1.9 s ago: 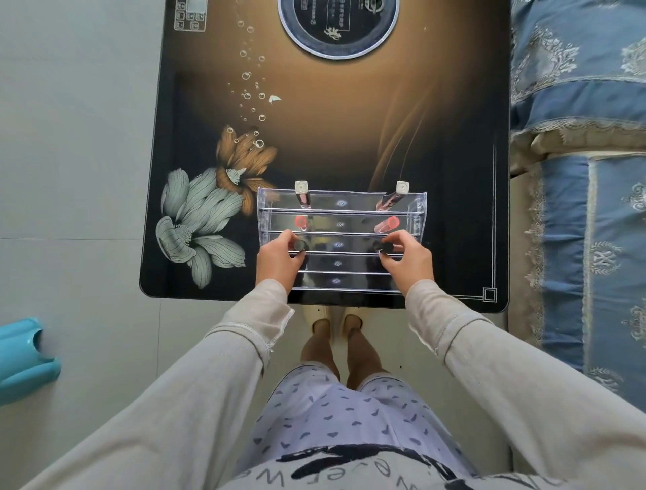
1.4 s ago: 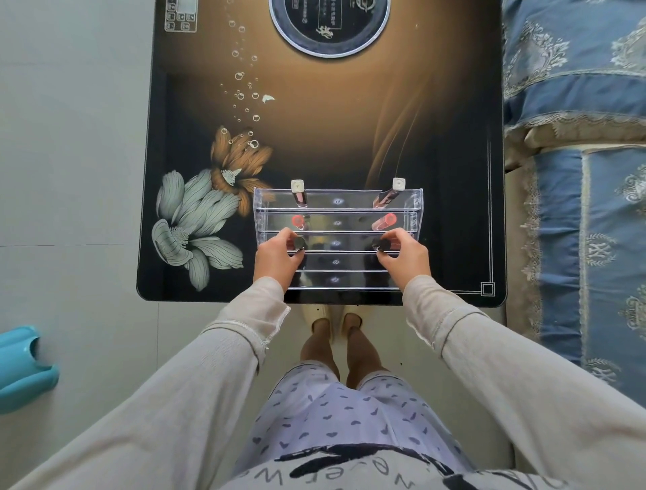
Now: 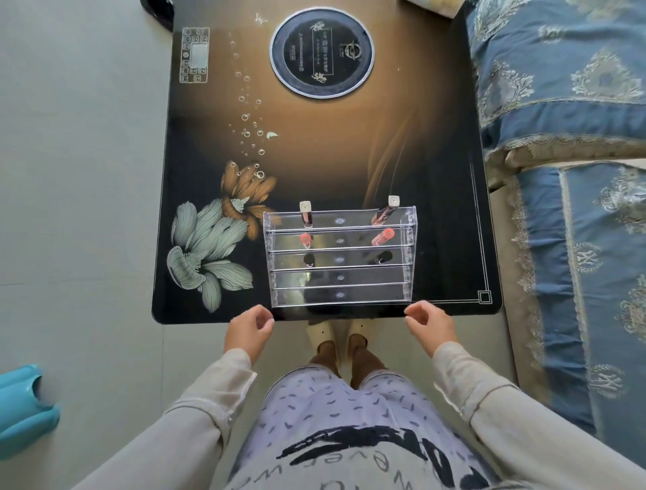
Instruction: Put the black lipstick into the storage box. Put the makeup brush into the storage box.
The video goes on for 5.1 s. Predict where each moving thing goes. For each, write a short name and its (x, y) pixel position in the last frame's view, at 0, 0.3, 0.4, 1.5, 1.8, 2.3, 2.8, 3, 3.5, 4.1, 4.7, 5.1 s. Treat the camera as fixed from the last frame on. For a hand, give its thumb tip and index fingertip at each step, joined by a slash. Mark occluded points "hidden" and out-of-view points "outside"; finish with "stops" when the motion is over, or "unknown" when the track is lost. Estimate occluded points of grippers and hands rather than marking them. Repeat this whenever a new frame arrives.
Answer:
left hand: (269, 321)/(271, 323) (257, 370)/(262, 373) (251, 371)/(255, 375) outside outside outside outside outside outside outside outside outside
right hand: (406, 319)/(403, 317) (430, 376)/(425, 374) (432, 372)/(429, 374) (312, 384)/(312, 399) (278, 390)/(274, 404) (214, 392)/(211, 407) (71, 336)/(67, 341) (45, 307)/(44, 314) (53, 273)/(57, 278) (84, 132)/(70, 130) (88, 75)/(71, 64) (75, 68)/(63, 60)

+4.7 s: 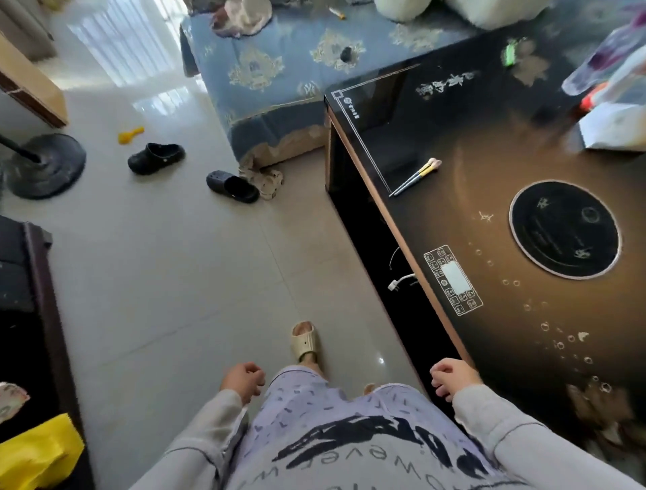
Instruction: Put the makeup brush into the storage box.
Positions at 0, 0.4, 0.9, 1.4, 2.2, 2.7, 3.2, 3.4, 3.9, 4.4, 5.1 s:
thin makeup brush: (412, 177) (412, 177) (412, 177) (412, 177) (416, 173) (376, 179) (341, 182) (352, 180) (397, 227) (409, 317) (468, 457)
thick makeup brush with gold ferrule: (418, 179) (418, 179) (418, 179) (418, 179) (423, 176) (427, 214) (450, 260) (421, 290) (304, 346) (280, 420) outside
left hand: (258, 376)/(262, 380) (255, 265)/(260, 265) (304, 235)/(310, 236) (378, 176)/(376, 185) (412, 173)/(409, 174) (375, 181)/(376, 182) (331, 182)/(339, 183) (343, 177)/(349, 181) (397, 219)/(395, 224) (412, 310)/(410, 313) (467, 450)/(465, 446)
right hand: (438, 377)/(433, 379) (417, 373)/(409, 373) (438, 283)/(435, 279) (439, 239)/(436, 232) (421, 173)/(423, 184) (422, 214)/(426, 213) (448, 258)/(449, 259) (423, 286)/(420, 291) (311, 343)/(309, 348) (287, 424)/(288, 422) outside

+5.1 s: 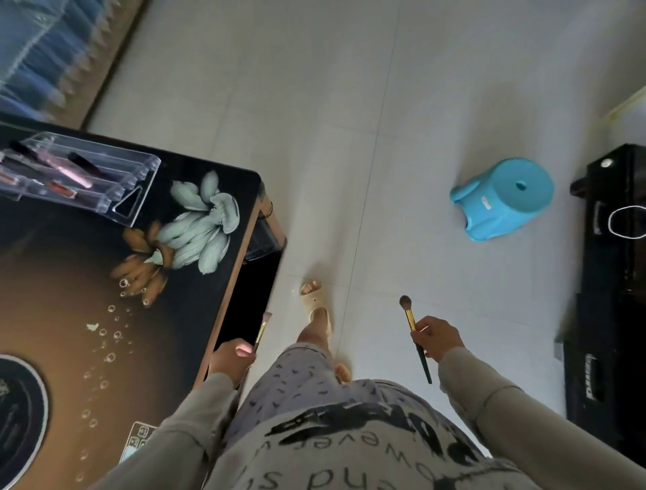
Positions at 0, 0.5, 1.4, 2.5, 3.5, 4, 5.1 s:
thin makeup brush: (253, 350) (287, 196) (297, 147) (184, 94) (95, 116) (157, 100) (166, 92)
thick makeup brush with gold ferrule: (417, 339) (438, 256) (386, 63) outside (76, 36) (21, 85) (75, 157)
left hand: (249, 358)/(249, 355) (282, 199)/(284, 202) (297, 157)/(303, 155) (193, 99)/(195, 99) (100, 117)/(104, 122) (161, 95)/(165, 102) (171, 88)/(172, 94)
right hand: (412, 333)/(412, 334) (436, 248)/(436, 253) (381, 58)/(382, 64) outside (71, 35)/(74, 37) (17, 81)/(24, 88) (60, 147)/(70, 157)

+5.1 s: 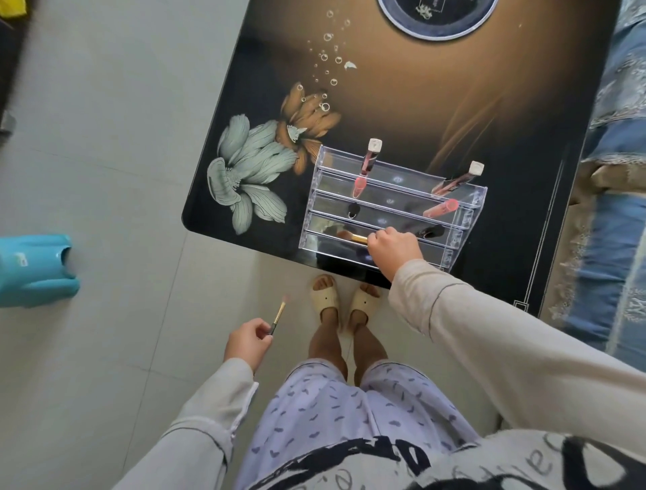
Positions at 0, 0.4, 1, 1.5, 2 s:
thin makeup brush: (271, 331) (281, 313) (369, 274) (378, 262) (378, 260)
left hand: (265, 339)/(269, 335) (277, 318)/(281, 315) (370, 276)/(370, 274) (381, 266)/(384, 272) (369, 281)/(372, 283)
right hand: (384, 244)/(378, 239) (385, 253)/(378, 242) (465, 327)/(456, 323) (497, 342)/(485, 339) (492, 358)/(480, 355)

